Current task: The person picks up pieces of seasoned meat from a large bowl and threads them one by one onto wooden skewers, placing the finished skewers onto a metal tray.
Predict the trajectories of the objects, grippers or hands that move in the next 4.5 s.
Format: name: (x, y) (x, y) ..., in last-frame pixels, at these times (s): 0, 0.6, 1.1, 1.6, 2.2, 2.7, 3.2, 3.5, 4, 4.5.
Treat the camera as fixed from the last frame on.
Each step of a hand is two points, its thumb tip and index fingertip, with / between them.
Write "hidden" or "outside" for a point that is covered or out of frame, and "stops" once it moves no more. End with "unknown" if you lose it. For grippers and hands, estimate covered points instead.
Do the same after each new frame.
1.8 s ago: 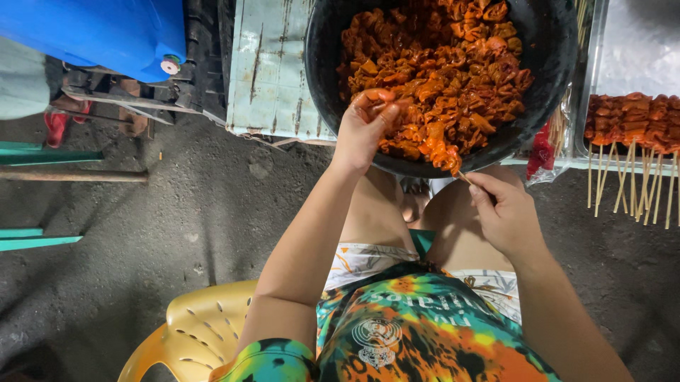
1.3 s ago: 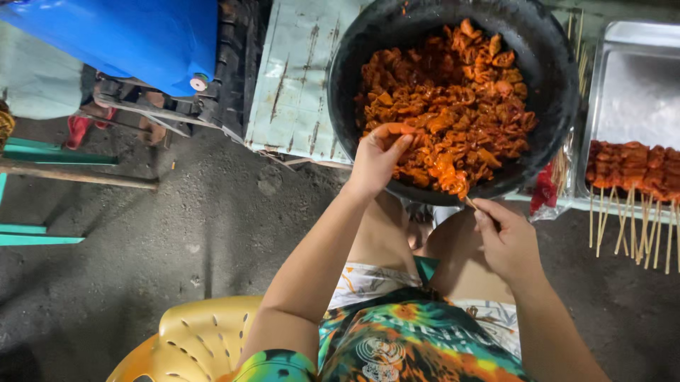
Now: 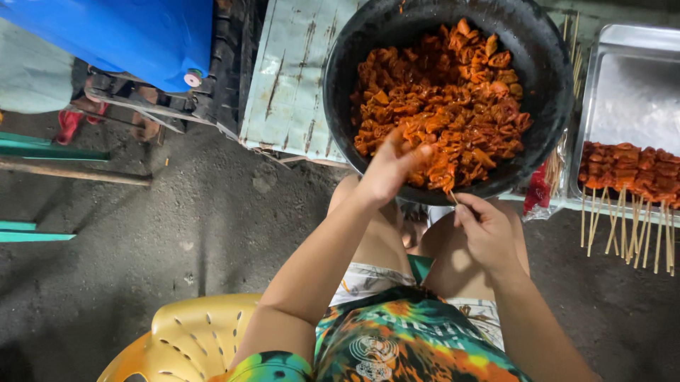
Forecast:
wooden skewer loaded with meat: (442, 173) (438, 176) (443, 172) (473, 153) (668, 196) outside outside hidden hidden hidden
left hand: (426, 150)/(427, 133) (434, 159)/(437, 157) (446, 176)/(445, 160) (398, 168)/(396, 135) (401, 172)/(391, 144) (395, 170)/(391, 148) (400, 169)/(393, 149) (402, 170)/(395, 151) (407, 176)/(399, 153) (409, 174)/(404, 148)
right hand: (458, 210)/(453, 198) (454, 209)/(449, 198) (455, 207)/(450, 205) (475, 203)/(469, 206) (658, 240)/(662, 240) outside outside outside (557, 101)/(556, 102) (613, 34)/(612, 32)

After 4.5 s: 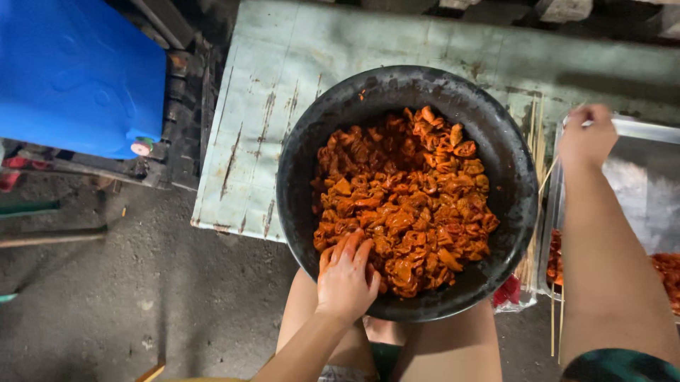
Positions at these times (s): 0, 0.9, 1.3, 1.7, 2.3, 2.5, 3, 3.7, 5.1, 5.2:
wooden skewer: (546, 178) (527, 329) (437, 262) (411, 287) (402, 299) (403, 298) (390, 282) (458, 250) (455, 267) (451, 265)
piece of orange seasoned meat: hidden hidden (373, 188) (353, 229) (349, 244) (355, 250) (376, 269) (460, 252) (459, 267) (452, 267)
left hand: (372, 270)/(367, 241) (374, 150)/(376, 142) (371, 190)/(380, 178) (347, 225)/(357, 215) (344, 247)/(349, 237) (352, 255)/(357, 245) (377, 269)/(383, 257) (370, 143)/(370, 143) (401, 195)/(401, 179) (405, 202)/(401, 183)
right hand: (581, 113)/(580, 110) (500, 340)/(487, 334) (472, 327)/(464, 298) (449, 347)/(443, 319) (447, 361)/(440, 331) (446, 360)/(439, 332) (420, 334)/(417, 309) (477, 305)/(478, 283) (477, 327)/(477, 303) (472, 325)/(472, 301)

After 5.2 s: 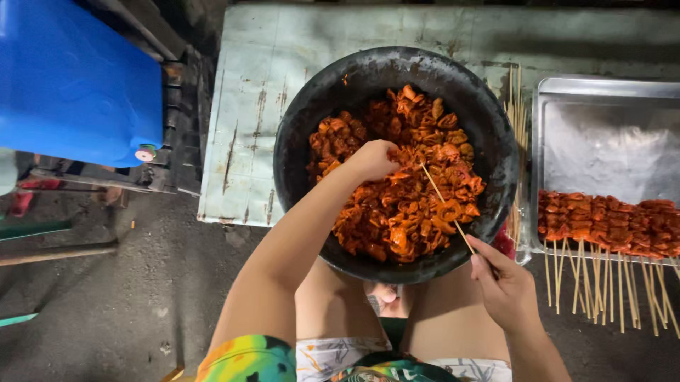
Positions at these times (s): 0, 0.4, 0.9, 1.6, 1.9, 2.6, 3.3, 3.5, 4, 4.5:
wooden skewer: (448, 210) (428, 218) (422, 224) (429, 222) (424, 223) (420, 226) (407, 230) (404, 232) stops
piece of orange seasoned meat: (449, 211) (428, 221) (423, 226) (430, 223) (426, 224) (421, 227) (407, 230) (402, 232) stops
left hand: (399, 166)/(394, 151) (364, 192)/(370, 184) (358, 197)/(357, 191) (371, 168)/(373, 162) (359, 181)/(366, 182) (350, 186)/(352, 181) (351, 187)/(357, 182) stops
right hand: (475, 259)/(472, 239) (458, 271)/(455, 249) (451, 276)/(448, 255) (457, 271)/(454, 251) (451, 271)/(448, 249) (449, 273)/(446, 252) (440, 274)/(433, 253) stops

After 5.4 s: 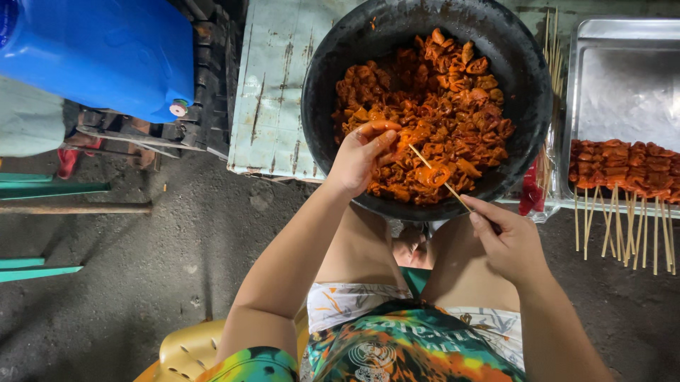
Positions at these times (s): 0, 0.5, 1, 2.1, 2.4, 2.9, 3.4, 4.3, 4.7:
wooden skewer: (438, 176) (437, 175) (435, 171) (430, 175) (427, 168) (424, 163) (448, 158) (438, 188) (434, 183)
piece of orange seasoned meat: (436, 176) (434, 175) (432, 172) (428, 175) (429, 173) (426, 172) (451, 162) (441, 191) (436, 187)
piece of orange seasoned meat: (402, 136) (399, 133) (405, 138) (401, 146) (414, 155) (416, 152) (441, 147) (431, 180) hidden
piece of orange seasoned meat: hidden hidden hidden hidden hidden hidden hidden (396, 153) (409, 151)
left hand: (390, 131)/(397, 126) (385, 129)/(388, 123) (396, 137)/(402, 131) (389, 136)/(395, 127) (407, 158)/(416, 143) (417, 149)/(417, 143) (435, 180)/(419, 169) (391, 148)/(397, 141) (401, 158)/(406, 142)
right hand: (473, 218)/(467, 198) (473, 216)/(466, 196) (467, 213)/(462, 193) (464, 213)/(458, 195) (462, 210)/(457, 191) (454, 203)/(450, 188) (476, 204)/(473, 192) (480, 228)/(474, 215) (472, 224)/(467, 212)

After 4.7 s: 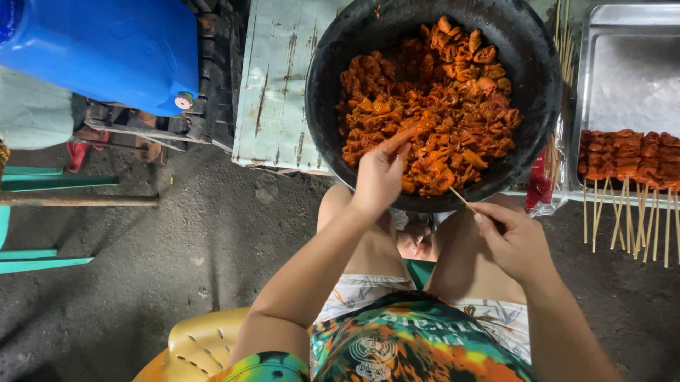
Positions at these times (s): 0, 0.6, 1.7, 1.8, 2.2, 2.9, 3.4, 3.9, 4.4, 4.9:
wooden skewer: (440, 176) (434, 168) (491, 149) (493, 153) (499, 141) (498, 156) (489, 162) (488, 162) (482, 157) (476, 153)
piece of orange seasoned meat: (442, 180) (437, 173) (495, 166) (496, 168) (502, 158) (503, 171) (495, 176) (494, 176) (488, 171) (480, 166)
left hand: (406, 151)/(411, 134) (424, 149)/(429, 142) (398, 72)/(380, 59) (410, 85)/(395, 85) (442, 115)/(441, 125) (398, 179)/(402, 166) (381, 166)/(389, 151) (394, 152)/(390, 147) (395, 165)/(388, 151) (384, 152)/(394, 143)
right hand: (478, 218)/(474, 206) (467, 213)/(459, 203) (508, 200)/(504, 188) (511, 201)/(507, 189) (514, 190)/(510, 178) (515, 205)/(510, 192) (508, 210)/(504, 198) (507, 211)/(504, 199) (501, 206)/(497, 193) (494, 202)/(490, 189)

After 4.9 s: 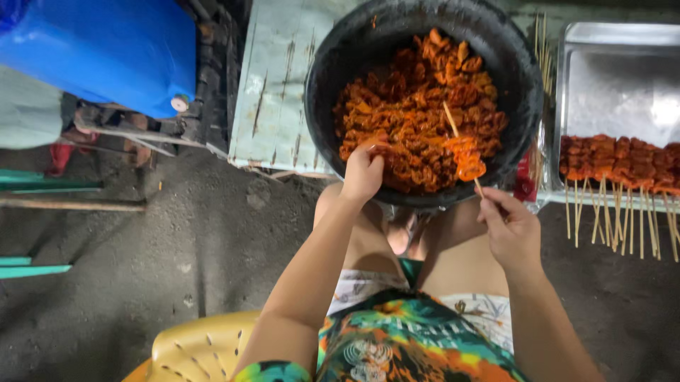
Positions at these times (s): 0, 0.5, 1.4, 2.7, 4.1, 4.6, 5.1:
wooden skewer: (466, 157) (471, 163) (448, 189) (460, 175) (459, 183) (458, 185) (453, 188)
piece of orange seasoned meat: (471, 170) (475, 177) (458, 202) (467, 187) (467, 196) (466, 198) (462, 200)
piece of orange seasoned meat: hidden (409, 163) (397, 154) (398, 176) (373, 143) hidden hidden
left hand: (379, 156)/(388, 148) (413, 173)/(414, 158) (398, 153)/(404, 149) (393, 182)/(402, 173) (377, 147)/(372, 140) (385, 175)/(386, 167) (387, 163)/(381, 159)
right hand: (484, 204)/(481, 192) (488, 213)/(485, 200) (482, 233)/(478, 222) (487, 218)/(483, 207) (488, 229)/(484, 217) (487, 230)/(483, 218) (483, 232)/(479, 220)

